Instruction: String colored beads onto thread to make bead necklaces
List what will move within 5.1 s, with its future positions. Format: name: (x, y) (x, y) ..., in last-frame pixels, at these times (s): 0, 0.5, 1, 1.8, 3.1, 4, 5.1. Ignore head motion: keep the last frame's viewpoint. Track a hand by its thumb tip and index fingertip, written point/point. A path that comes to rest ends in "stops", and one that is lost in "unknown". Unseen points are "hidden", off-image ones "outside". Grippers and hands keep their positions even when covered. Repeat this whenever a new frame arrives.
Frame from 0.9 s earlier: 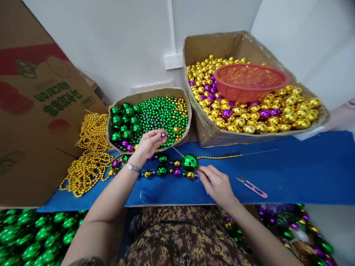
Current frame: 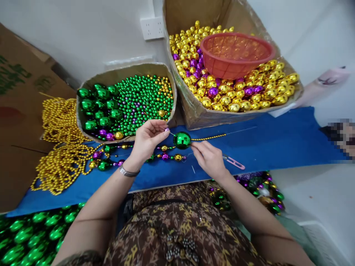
long beading needle: (173, 134) hidden hidden (243, 125) (229, 123) (217, 131) (227, 132)
large green bead: (183, 140) (187, 152) (187, 151) (192, 152) hidden (193, 149) (193, 149)
small purple bead: (167, 131) hidden hidden (198, 149) (200, 150) (202, 146) (200, 146)
left hand: (169, 132)/(165, 123) (185, 142)/(184, 143) (189, 132)/(189, 132) (196, 156)/(198, 148) (202, 153)/(204, 148) (205, 150)/(202, 142) (202, 149)/(202, 146)
right hand: (193, 147)/(189, 145) (195, 153)/(192, 151) (190, 146)/(187, 144) (229, 134)/(227, 131) (217, 137)/(215, 131) (211, 141)/(206, 138) (205, 143)/(202, 145)

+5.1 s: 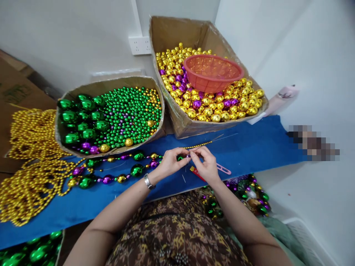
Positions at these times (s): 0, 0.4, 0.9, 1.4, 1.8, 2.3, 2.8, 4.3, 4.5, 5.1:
long beading needle: (211, 141) (210, 140) (199, 146) (185, 142) (175, 139) (180, 149) (180, 152) (175, 153) (175, 152) (186, 140)
small purple bead: (188, 156) hidden hidden hidden (182, 147) (181, 147) (168, 137) hidden hidden hidden
left hand: (190, 158)/(190, 155) (190, 158)/(190, 155) (189, 156)/(190, 158) (188, 153)/(189, 153) (183, 146)/(181, 147) (181, 144)/(180, 144) (168, 134)/(167, 135) (136, 125)/(140, 124) (139, 129)/(142, 127) (145, 128)/(143, 128)
right hand: (192, 153)/(190, 154) (193, 153)/(191, 154) (195, 148)/(192, 146) (189, 148)/(186, 148) (185, 154)/(187, 140) (186, 159)/(185, 150) (189, 161)/(186, 160) (187, 160)/(183, 159) (187, 160)/(183, 159) (198, 151)/(192, 150)

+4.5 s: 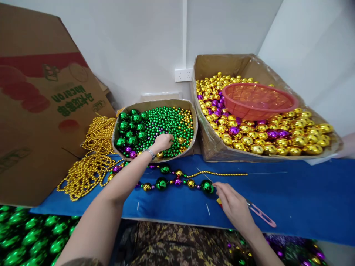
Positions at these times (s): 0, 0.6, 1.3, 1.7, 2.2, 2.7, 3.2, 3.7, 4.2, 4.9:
long beading needle: (205, 176) (220, 166) (201, 170) (203, 172) (204, 171) (204, 172) (197, 169) (197, 173) (196, 172) (197, 176)
small gold bead: hidden hidden hidden hidden hidden hidden (182, 150) (184, 157) (183, 158) (187, 166)
left hand: (172, 143)/(174, 142) (177, 144)/(175, 143) (176, 145)/(177, 142) (170, 137)/(173, 135) (182, 147)/(184, 149) (185, 147)/(185, 150) (181, 146)/(184, 148) (183, 153)/(184, 152) (182, 155)/(183, 153) (189, 166)/(189, 160)
right hand: (219, 189)/(213, 187) (233, 183)/(225, 180) (216, 187)/(210, 182) (218, 189)/(213, 183) (217, 187)/(213, 182) (219, 188)/(214, 183) (210, 186)/(205, 181) stops

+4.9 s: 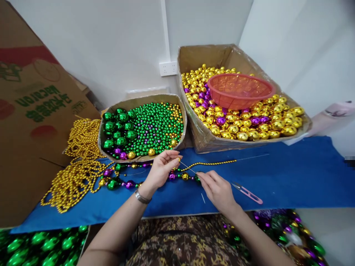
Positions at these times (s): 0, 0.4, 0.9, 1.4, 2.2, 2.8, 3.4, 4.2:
long beading needle: (189, 168) (191, 162) (193, 162) (196, 160) (200, 155) (204, 157) (199, 159) (197, 161)
small gold bead: (178, 160) (200, 172) (202, 171) (204, 169) (208, 166) (211, 169) (208, 170) (206, 172)
left hand: (180, 160)/(179, 154) (165, 135)/(167, 134) (165, 139)/(168, 139) (166, 138)/(168, 136) (172, 138)/(171, 135) (172, 138)/(171, 137) (176, 142)/(178, 140) (171, 139)/(170, 132)
right hand: (200, 178)/(195, 173) (205, 176)/(200, 172) (206, 176)/(201, 172) (208, 174)/(204, 171) (213, 173)/(209, 170) (215, 173)/(212, 172) (212, 175)/(208, 174) (210, 176)/(207, 174)

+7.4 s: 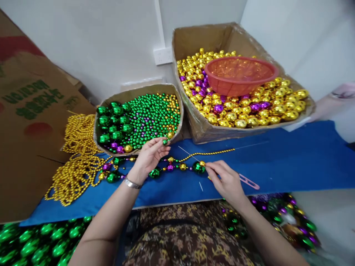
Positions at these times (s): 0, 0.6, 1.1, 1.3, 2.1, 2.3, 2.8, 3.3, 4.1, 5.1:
long beading needle: (190, 155) (197, 150) (201, 150) (203, 149) (195, 156) (199, 158) (196, 158) (193, 159) (190, 162) (188, 164)
small gold bead: (202, 164) (210, 161) (214, 161) (215, 160) (207, 165) (210, 166) (207, 167) (205, 167) (202, 169) (200, 169)
small green bead: (165, 142) (169, 145) (183, 155) (182, 153) (176, 156) (175, 153) hidden hidden hidden hidden
medium gold bead: (148, 144) (148, 144) (148, 144) (148, 144) (148, 144) (148, 144) (148, 144) (152, 139) (169, 156) (170, 154)
left hand: (163, 140)/(164, 139) (170, 143)/(171, 141) (183, 153)/(183, 151) (182, 154)/(182, 151) (178, 155)/(179, 152) (174, 151)/(175, 148) (149, 139)/(149, 133) (154, 139)/(153, 133) (167, 150)/(171, 146) (169, 155)/(169, 150)
right hand: (207, 168)/(202, 165) (217, 165)/(212, 162) (220, 165)/(215, 162) (220, 165)/(215, 162) (215, 170)/(211, 168) (215, 171)/(211, 168) (212, 171)/(208, 168) (210, 172)/(206, 169) stops

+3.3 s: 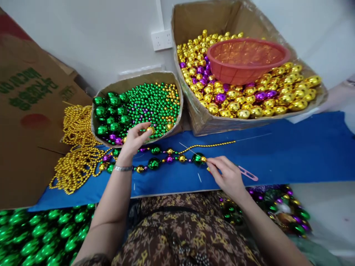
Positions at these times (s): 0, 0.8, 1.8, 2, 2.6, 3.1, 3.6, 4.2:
long beading needle: (191, 151) (188, 153) (186, 155) (190, 153) (202, 137) (200, 138) (198, 149) (182, 153)
small gold bead: (204, 159) (201, 160) (198, 161) (204, 159) (217, 147) (216, 148) (209, 156) (195, 160)
medium gold bead: (126, 140) (126, 140) (126, 140) (126, 140) hidden hidden (126, 138) (158, 141)
medium gold bead: (150, 131) (167, 147) (168, 146) (168, 143) hidden hidden hidden hidden
left hand: (152, 131)/(151, 125) (165, 142)/(169, 137) (167, 147)/(167, 141) (166, 145)/(163, 136) (238, 202)/(253, 196) (178, 168)/(180, 160) (130, 135)/(130, 132) (155, 138)/(159, 133)
right hand: (209, 163)/(205, 160) (207, 165)/(202, 161) (207, 165)/(202, 161) (210, 161)/(205, 159) (225, 152)/(219, 149) (225, 156)/(219, 153) (213, 161)/(209, 158) (201, 165)/(196, 162)

